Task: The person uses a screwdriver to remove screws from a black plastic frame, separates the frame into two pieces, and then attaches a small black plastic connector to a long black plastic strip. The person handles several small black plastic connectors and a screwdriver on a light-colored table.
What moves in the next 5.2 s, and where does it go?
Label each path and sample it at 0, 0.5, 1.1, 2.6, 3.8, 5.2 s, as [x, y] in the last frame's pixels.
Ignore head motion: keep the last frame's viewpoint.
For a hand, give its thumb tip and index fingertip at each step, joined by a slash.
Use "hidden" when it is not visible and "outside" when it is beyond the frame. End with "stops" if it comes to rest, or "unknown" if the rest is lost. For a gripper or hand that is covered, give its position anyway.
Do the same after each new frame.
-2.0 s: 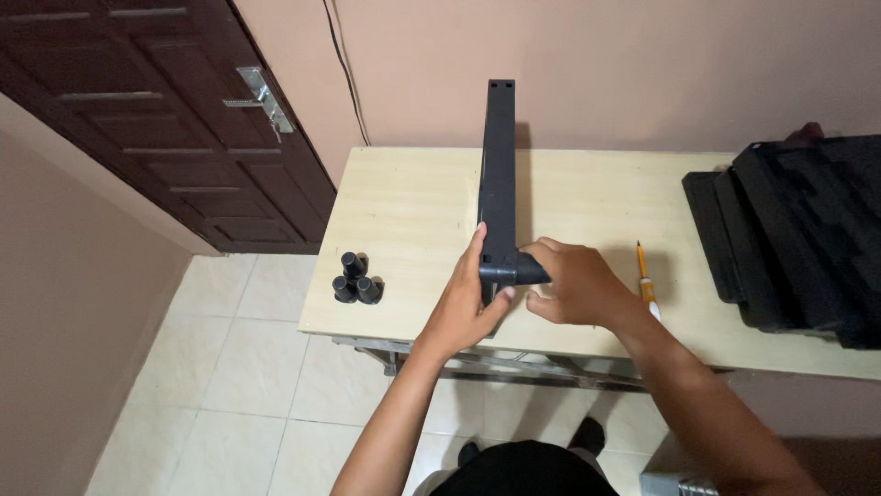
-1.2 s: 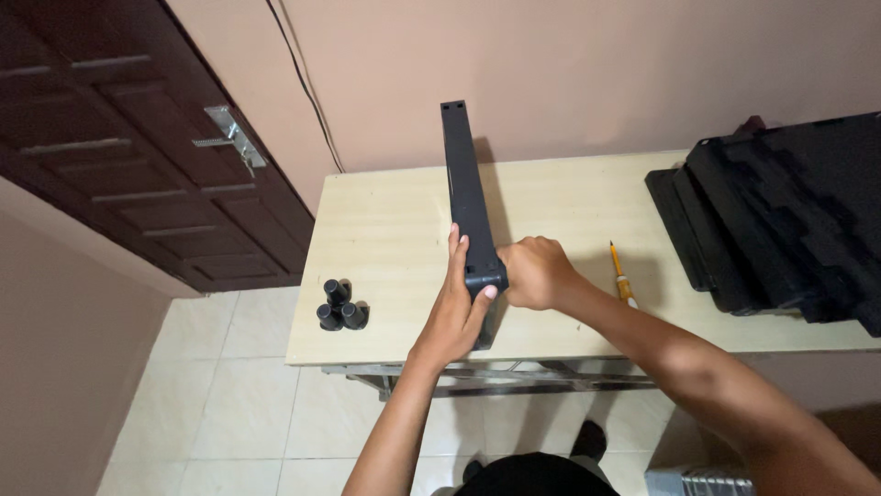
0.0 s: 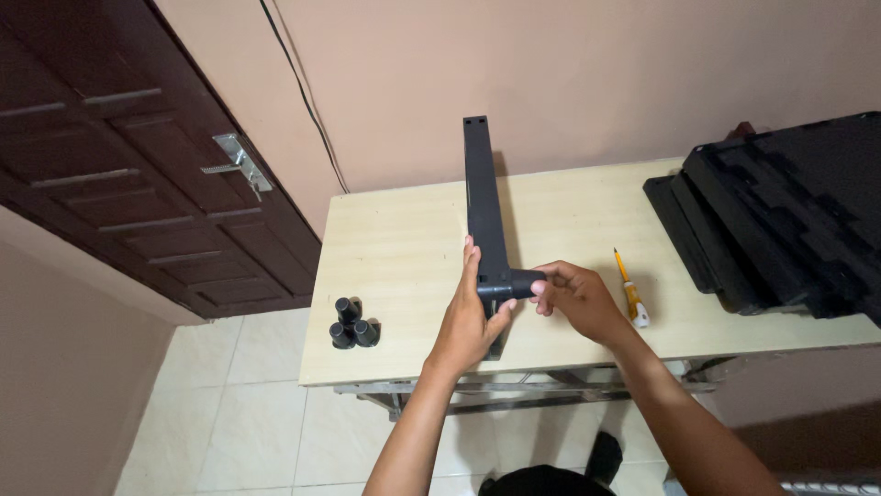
black plastic frame panel: [485, 229] [488, 225] [489, 215] [481, 215] stops
yellow and white screwdriver: [630, 291] [630, 291] [630, 291] [584, 224] [536, 208] [526, 206]
left hand: [511, 303]/[471, 245] [514, 303]/[476, 249] [510, 282]/[465, 246] stops
right hand: [536, 287]/[528, 278] [536, 293]/[531, 270] [530, 295]/[525, 272] [600, 221]/[611, 190] [561, 202]/[547, 194] [536, 203]/[524, 171]

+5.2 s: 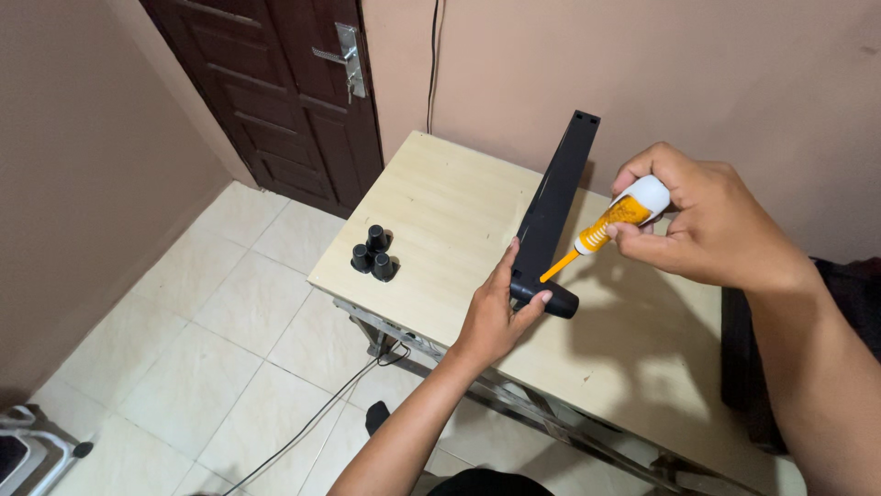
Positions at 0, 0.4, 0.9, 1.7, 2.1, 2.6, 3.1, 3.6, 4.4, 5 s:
yellow and white screwdriver: [606, 229] [594, 236] [587, 250] [590, 243] [599, 242] [629, 235] [607, 250] [599, 259] [619, 238] [658, 340]
right hand: [616, 232]/[623, 192] [598, 243]/[601, 204] [594, 264]/[582, 230] [580, 242]/[596, 211] [590, 235]/[608, 208] [627, 228]/[642, 197] [606, 258]/[614, 228] [603, 270]/[605, 241] [641, 243]/[651, 215] [658, 361]/[670, 349]

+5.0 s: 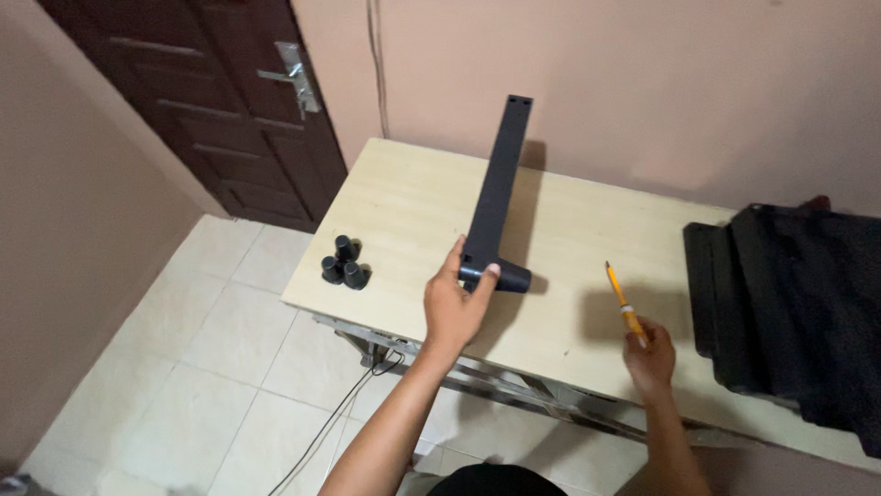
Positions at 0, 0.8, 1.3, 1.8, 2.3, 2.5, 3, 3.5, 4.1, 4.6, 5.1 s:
black plastic frame panel: [493, 204] [499, 213] [492, 215] [490, 223] [497, 210] [495, 216] [500, 219] [499, 211] [506, 221] [504, 208] [503, 220]
black plastic connector foot: [507, 277] [508, 278] [493, 272] [494, 286] [488, 341] [482, 349] hidden hidden hidden hidden hidden
yellow and white screwdriver: [626, 310] [653, 337] stops
black plastic connector foot: [355, 274] [355, 274] [355, 274] [355, 274] [355, 274] [355, 274] [355, 274] [355, 274] [355, 274] [359, 269] [381, 263]
left hand: [494, 270]/[461, 241] [493, 254]/[465, 228] [517, 178]/[489, 165] [513, 167]/[488, 157] [511, 207]/[480, 170] [504, 239]/[471, 202] [494, 296]/[463, 259] [496, 306]/[456, 268] [387, 302]/[356, 272] [359, 279]/[359, 258] [381, 272]/[376, 254]
right hand: [630, 330]/[640, 317] [649, 352]/[667, 344] [652, 355]/[679, 345] [630, 347]/[650, 342] [568, 337]/[588, 322] [540, 330]/[563, 309] [492, 305]/[508, 275] [501, 300]/[508, 282] [490, 314]/[519, 299] [483, 317]/[520, 306] [464, 278]/[500, 286]

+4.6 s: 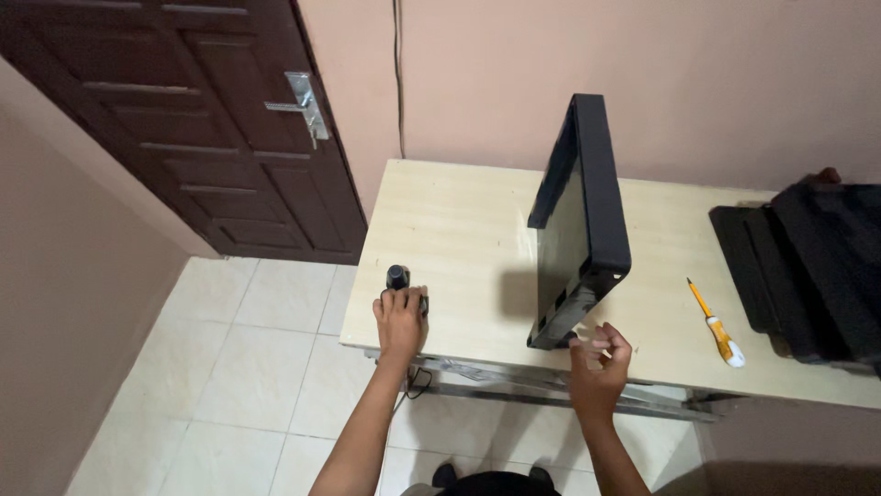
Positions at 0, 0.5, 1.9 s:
black plastic frame panel: [578, 227] [581, 239] [616, 243]
black plastic connector foot: [420, 302] [452, 295] [663, 311]
left hand: [419, 312]/[418, 290] [451, 303]/[444, 285] [635, 330]/[618, 301]
right hand: [573, 339]/[607, 323] [549, 302]/[584, 305] [674, 321]/[672, 285]

